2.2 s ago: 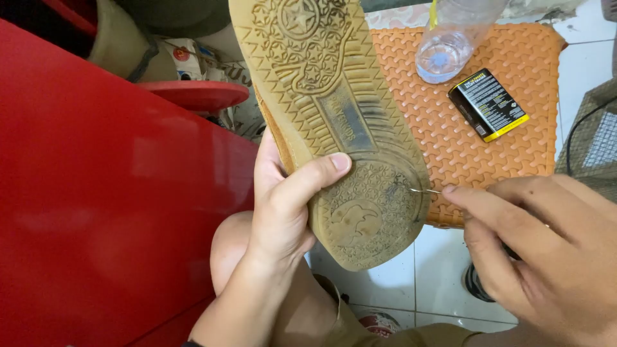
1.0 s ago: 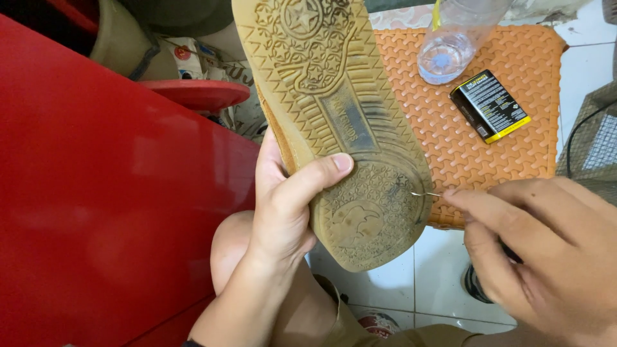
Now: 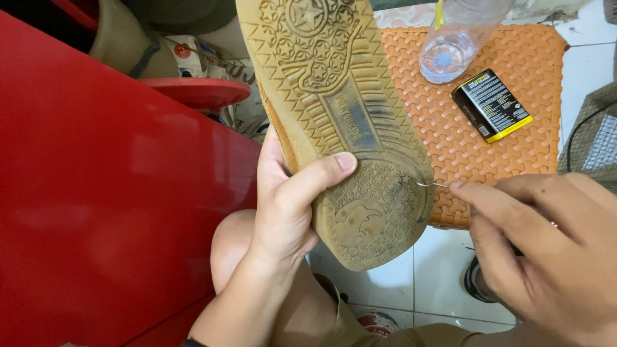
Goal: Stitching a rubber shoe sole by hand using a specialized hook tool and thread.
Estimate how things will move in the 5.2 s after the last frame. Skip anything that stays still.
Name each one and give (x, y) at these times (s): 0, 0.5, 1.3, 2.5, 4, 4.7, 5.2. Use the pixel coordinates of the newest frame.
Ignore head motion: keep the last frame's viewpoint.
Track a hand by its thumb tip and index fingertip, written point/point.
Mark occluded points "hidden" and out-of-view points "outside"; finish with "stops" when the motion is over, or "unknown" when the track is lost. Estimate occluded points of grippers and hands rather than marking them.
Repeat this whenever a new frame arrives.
tan shoe with rubber sole: (347, 118) (347, 119) (348, 118) (347, 118) (333, 107) (401, 89) (276, 49)
metal hook tool: (444, 186) (441, 190) (443, 186) (439, 182) (439, 192) (474, 166) (496, 165)
left hand: (348, 158)/(330, 103) (347, 158)/(328, 100) (348, 158)/(329, 101) (351, 158)/(326, 98) (326, 136)/(314, 88) (351, 135)/(313, 82) (342, 108)/(262, 68)
right hand: (485, 196)/(459, 186) (484, 199)/(454, 188) (483, 199)/(457, 185) (487, 193)/(452, 182) (463, 197)/(452, 179) (503, 181)/(487, 160) (527, 182)/(512, 157)

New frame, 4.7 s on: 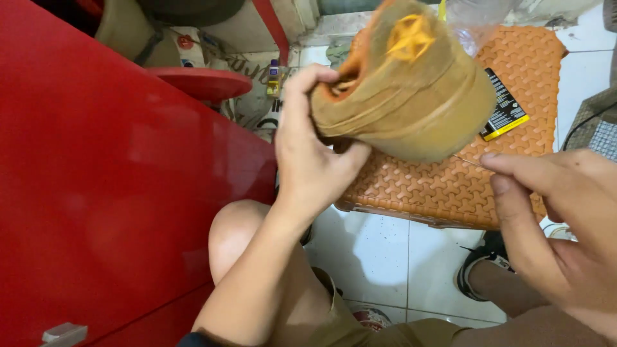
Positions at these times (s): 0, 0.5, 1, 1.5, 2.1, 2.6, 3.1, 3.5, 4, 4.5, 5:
tan shoe with rubber sole: (410, 87) (289, 43) (303, 73) (301, 73) (308, 71) (315, 74) stops
metal hook tool: (477, 164) (499, 163) (478, 152) (471, 163) (458, 161) (454, 156) (449, 154) (461, 157) (456, 156) (471, 149) (456, 157)
left hand: (358, 131)/(324, 76) (351, 103)/(274, 61) (327, 96)/(313, 58) (306, 86)/(315, 52) (316, 83)/(321, 51) (323, 87)/(324, 54) (323, 89)/(323, 58) (323, 92)/(325, 58) (327, 93)/(325, 60) (325, 95)/(321, 60) (324, 93)/(319, 58)
right hand: (505, 178)/(490, 157) (529, 180)/(514, 156) (503, 168)/(488, 148) (500, 178)/(489, 158) (491, 175)/(475, 160) (486, 166)/(471, 152) (480, 168)/(464, 154) (487, 166)/(475, 155) (485, 167)/(470, 154) (505, 161)/(485, 149) (486, 168)/(472, 158)

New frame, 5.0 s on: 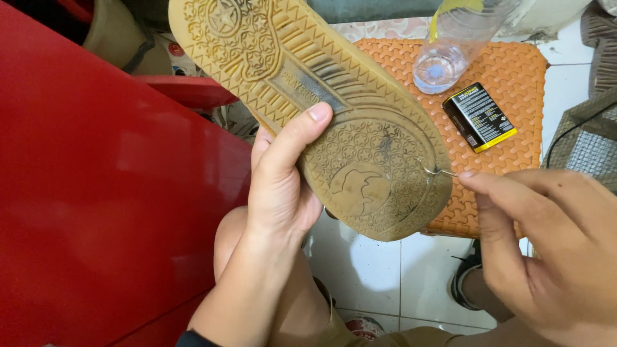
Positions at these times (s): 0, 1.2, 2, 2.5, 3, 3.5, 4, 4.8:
tan shoe with rubber sole: (308, 92) (306, 92) (359, 156) (354, 153) (351, 151) (318, 109) (319, 108) (331, 112)
metal hook tool: (453, 174) (467, 167) (466, 161) (478, 156) (451, 185) (456, 180) (449, 184) (444, 187)
left hand: (321, 110)/(316, 74) (320, 111)/(310, 75) (330, 212)/(365, 146) (331, 205)/(364, 136) (326, 192)/(353, 124) (334, 135)/(330, 90) (332, 130)/(323, 90) (351, 136)/(330, 97)
right hand: (483, 186)/(469, 176) (501, 179)/(481, 166) (493, 176)/(473, 155) (503, 171)/(487, 151) (464, 190)/(464, 178) (482, 196)/(472, 181) (476, 201)/(463, 183) (482, 201)/(455, 189)

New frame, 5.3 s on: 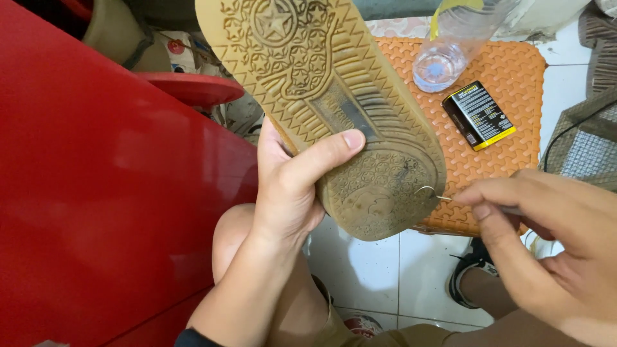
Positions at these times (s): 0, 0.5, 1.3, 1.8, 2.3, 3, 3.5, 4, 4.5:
tan shoe with rubber sole: (339, 110) (331, 108) (330, 108) (333, 109) (330, 106) (327, 104) (311, 98) (304, 97) (300, 96)
metal hook tool: (447, 199) (450, 183) (447, 183) (444, 185) (450, 194) (453, 187) (476, 165) (462, 178) (462, 179)
left hand: (355, 136)/(334, 90) (350, 133)/(330, 88) (348, 132)/(332, 88) (351, 132)/(331, 90) (349, 129)/(331, 86) (346, 129)/(331, 88) (328, 122)/(317, 81) (321, 120)/(309, 79) (316, 117)/(305, 77)
right hand: (481, 200)/(460, 199) (480, 189)/(464, 186) (485, 189)/(462, 189) (484, 197)/(455, 188) (479, 199)/(461, 196) (484, 193)/(464, 188) (505, 177)/(489, 166) (489, 188)/(474, 179) (487, 192)/(467, 172)

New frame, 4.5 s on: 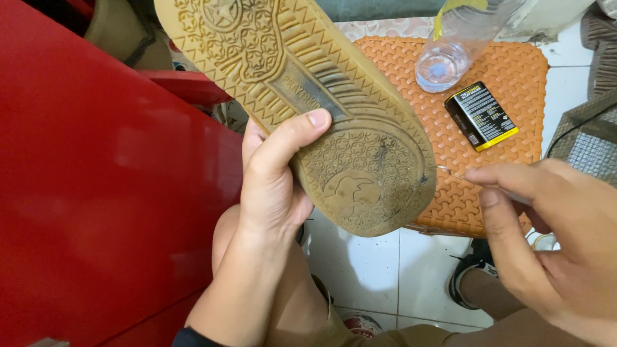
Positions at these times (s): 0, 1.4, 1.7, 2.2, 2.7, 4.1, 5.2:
tan shoe with rubber sole: (304, 95) (311, 97) (313, 97) (313, 98) (314, 98) (313, 97) (250, 83)
metal hook tool: (465, 179) (444, 182) (446, 189) (446, 192) (448, 189) (446, 184) (487, 177)
left hand: (319, 116)/(308, 76) (327, 119)/(313, 77) (328, 119)/(317, 80) (330, 121)/(316, 80) (331, 121)/(316, 80) (330, 119)/(318, 80) (279, 102)/(257, 56)
right hand: (490, 193)/(470, 173) (477, 193)/(456, 185) (479, 197)/(459, 191) (487, 207)/(458, 194) (488, 200)/(459, 192) (478, 196)/(461, 191) (512, 191)/(496, 174)

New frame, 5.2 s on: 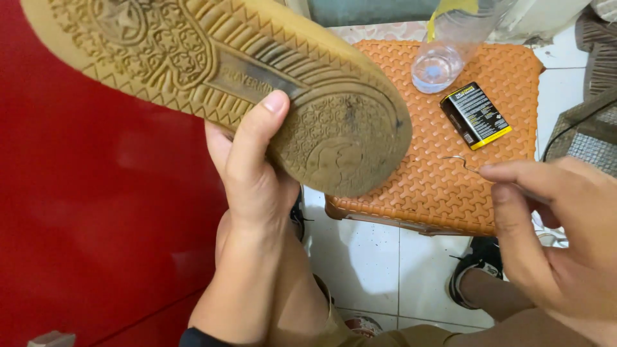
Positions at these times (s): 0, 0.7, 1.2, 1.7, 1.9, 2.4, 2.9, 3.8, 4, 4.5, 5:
tan shoe with rubber sole: (249, 83) (273, 93) stops
metal hook tool: (478, 173) (438, 173) (424, 192) (427, 184) (420, 194) (425, 183) (424, 189) (428, 181) (422, 189) (426, 183) (428, 178)
left hand: (276, 100)/(256, 57) (288, 112)/(287, 69) (286, 110)/(284, 68) (293, 115)/(287, 72) (290, 112)/(284, 71) stops
right hand: (503, 186)/(487, 170) (466, 185)/(450, 174) (460, 201)/(436, 186) (465, 199)/(436, 184) (455, 205)/(430, 191) (465, 198)/(436, 182) (463, 201)/(435, 187) (468, 198)/(439, 182) (461, 204)/(434, 189) (466, 198)/(437, 185) (466, 195)/(440, 182)

